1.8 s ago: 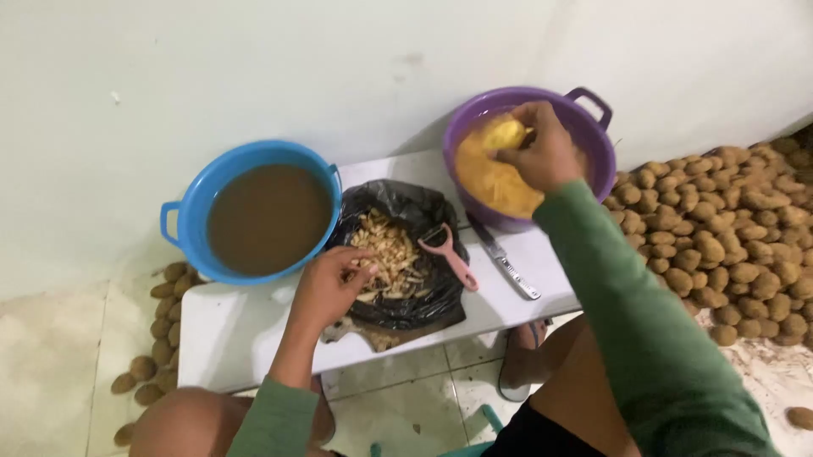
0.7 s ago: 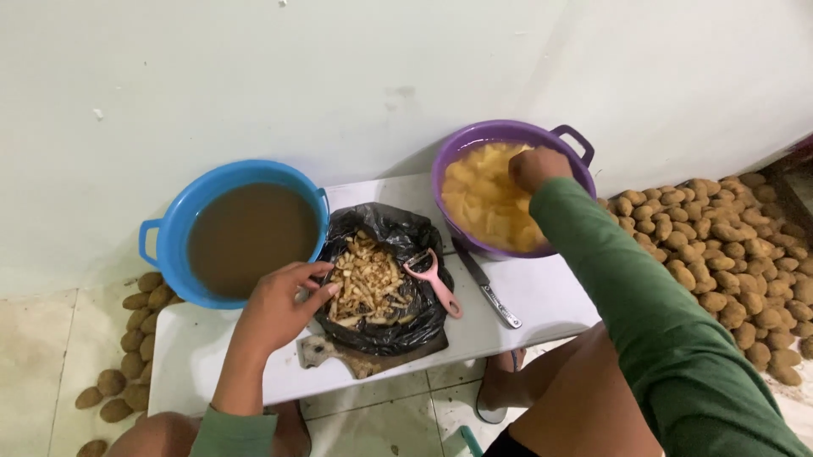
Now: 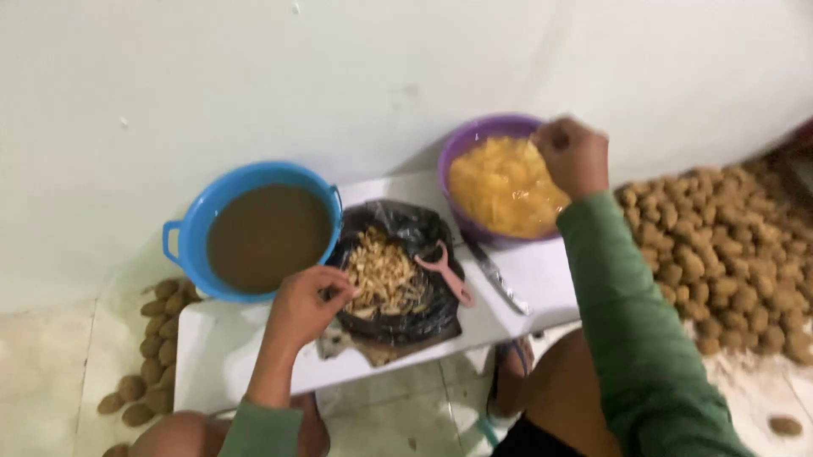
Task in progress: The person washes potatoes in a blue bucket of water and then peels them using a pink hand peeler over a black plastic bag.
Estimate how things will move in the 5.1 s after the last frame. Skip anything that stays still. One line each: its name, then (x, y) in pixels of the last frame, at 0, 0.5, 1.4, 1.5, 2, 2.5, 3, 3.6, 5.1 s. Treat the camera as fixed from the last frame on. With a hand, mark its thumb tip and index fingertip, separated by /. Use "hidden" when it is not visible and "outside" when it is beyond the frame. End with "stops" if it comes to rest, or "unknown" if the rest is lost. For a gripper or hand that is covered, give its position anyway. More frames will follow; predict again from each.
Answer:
left hand: (353, 296)/(350, 294) (361, 295)/(364, 287) (361, 274)/(369, 251) (346, 276)/(354, 243) (368, 327)/(366, 302) (210, 259)/(215, 235) (207, 251)/(208, 234) (217, 253)/(224, 244) (285, 257)/(269, 250)
right hand: (536, 137)/(546, 136) (525, 178)/(520, 155) (517, 185)/(531, 174) (525, 171)/(527, 151) (383, 203)/(372, 185) (286, 228)/(292, 214) (288, 256)/(294, 248) (259, 273)/(253, 244) (291, 250)/(300, 257)

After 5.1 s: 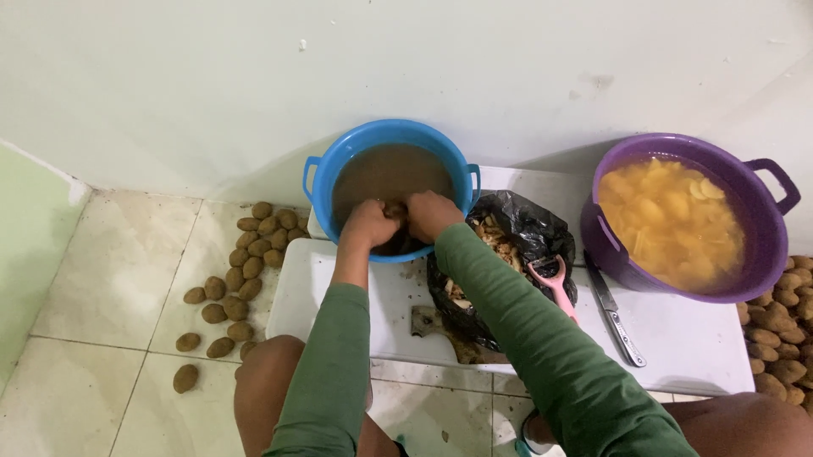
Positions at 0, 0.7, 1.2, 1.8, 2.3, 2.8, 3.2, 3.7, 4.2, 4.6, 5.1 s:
left hand: (406, 221)/(387, 208) (393, 201)/(395, 205) (404, 211)/(395, 202) (384, 196)/(396, 207) (378, 198)/(387, 217) (387, 198)/(391, 208) (388, 196)/(388, 204) (388, 209)/(389, 185) (404, 225)/(395, 196) (407, 212)/(390, 203) (390, 191)/(379, 190)
right hand: (413, 216)/(421, 227) (409, 217)/(418, 226) (410, 220)/(420, 228) (392, 197)/(409, 218) (390, 221)/(401, 207) (397, 213)/(413, 221) (397, 214)/(411, 217) (403, 211)/(417, 219) (391, 203)/(403, 210) (397, 188)/(397, 191) (401, 216)/(396, 193)

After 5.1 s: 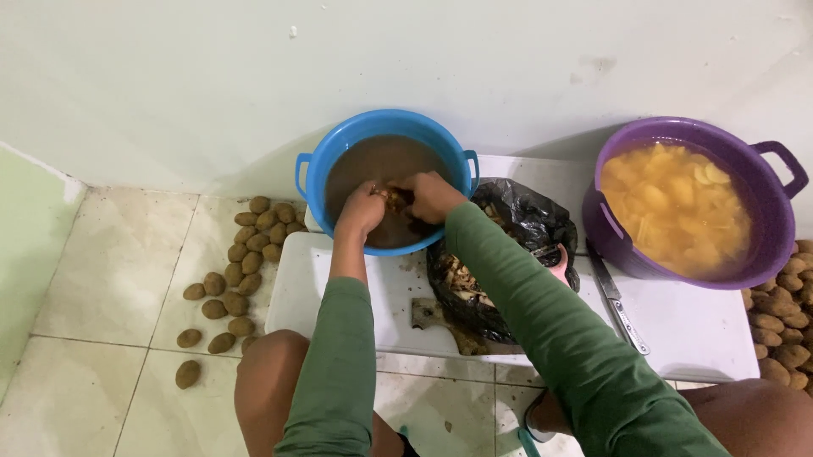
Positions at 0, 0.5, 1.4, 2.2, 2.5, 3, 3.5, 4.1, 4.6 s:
left hand: (387, 184)/(376, 183) (387, 191)/(386, 188) (383, 189)/(380, 190) (384, 195)/(385, 194) (384, 195)/(380, 189) (386, 207)/(386, 191) (396, 223)/(384, 190) (394, 228)/(389, 174) (388, 222)/(392, 208)
right hand: (398, 210)/(393, 185) (387, 202)/(383, 190) (382, 215)/(381, 191) (391, 200)/(387, 192) (396, 206)/(398, 205) (400, 190)/(409, 203) (393, 192)/(390, 187) (388, 202)/(397, 210) (402, 189)/(409, 200)

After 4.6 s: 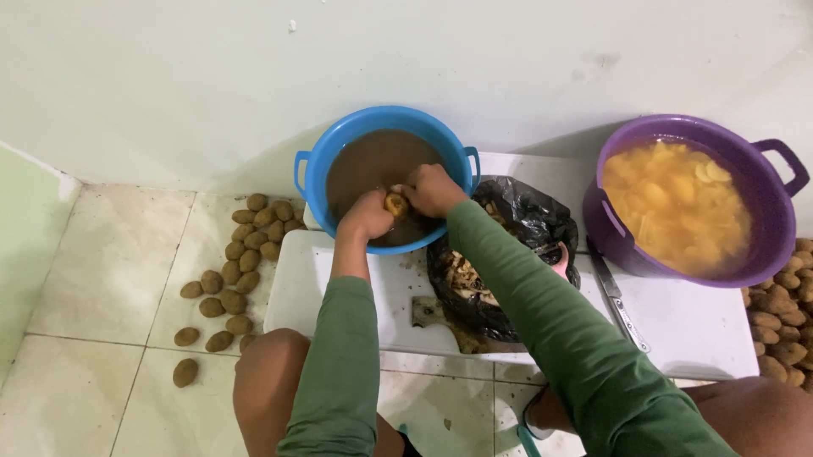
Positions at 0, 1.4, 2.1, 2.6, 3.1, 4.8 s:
unpeeled brown potato: (396, 204) (401, 177) stops
left hand: (387, 220)/(390, 206) (359, 116)/(351, 145) (380, 197)/(365, 189) (287, 198)/(274, 175) (131, 440)/(163, 437) (231, 366)/(236, 356)
right hand: (401, 186)/(407, 198) (396, 190)/(395, 160) (399, 187)/(399, 155) (400, 186)/(400, 156) (395, 186)/(399, 153) (398, 193)/(397, 164)

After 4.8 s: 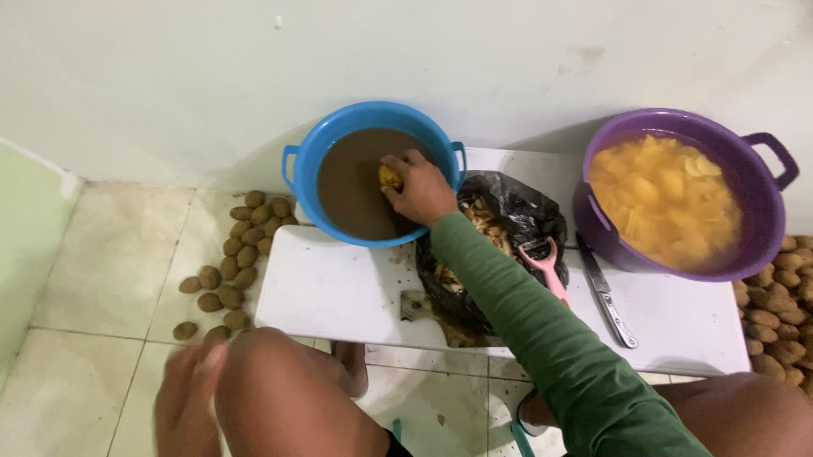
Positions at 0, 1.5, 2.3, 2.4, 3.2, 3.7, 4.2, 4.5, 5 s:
unpeeled brown potato: (391, 176) (386, 185) (383, 198) (382, 192) (381, 187) (384, 189) (385, 186) (387, 194) (383, 194)
left hand: (220, 359)/(226, 350) (397, 206)/(379, 168) (379, 210)/(375, 192) (379, 208)/(373, 189) (379, 202)/(375, 168) (389, 210)/(375, 179) (397, 205)/(383, 185) (400, 214)/(383, 197) (367, 208)/(368, 178)
right hand: (386, 191)/(385, 162) (390, 164)/(389, 166) (382, 178)/(398, 196) (382, 185)/(397, 201) (377, 181)/(386, 180) (386, 169)/(385, 177) (388, 168)/(392, 177) (388, 175)/(396, 184) (397, 201)/(407, 204)

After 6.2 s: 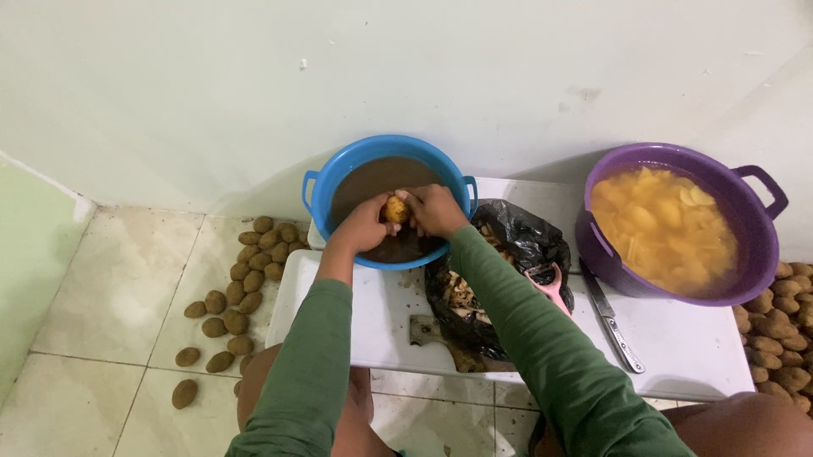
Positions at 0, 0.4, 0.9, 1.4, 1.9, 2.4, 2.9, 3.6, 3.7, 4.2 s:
left hand: (398, 228)/(390, 197) (397, 220)/(392, 200) (398, 221)/(390, 228) (390, 234)/(385, 213) (404, 231)/(393, 210) (403, 229)/(391, 211) (396, 227)/(386, 215) stops
right hand: (399, 196)/(396, 197) (402, 197)/(400, 195) (400, 196)/(406, 206) (396, 208)/(410, 224) (411, 192)/(421, 214) (405, 195)/(410, 207) (396, 204)/(410, 218) (408, 212)/(418, 225) (411, 202)/(419, 220) (395, 199)/(409, 214)

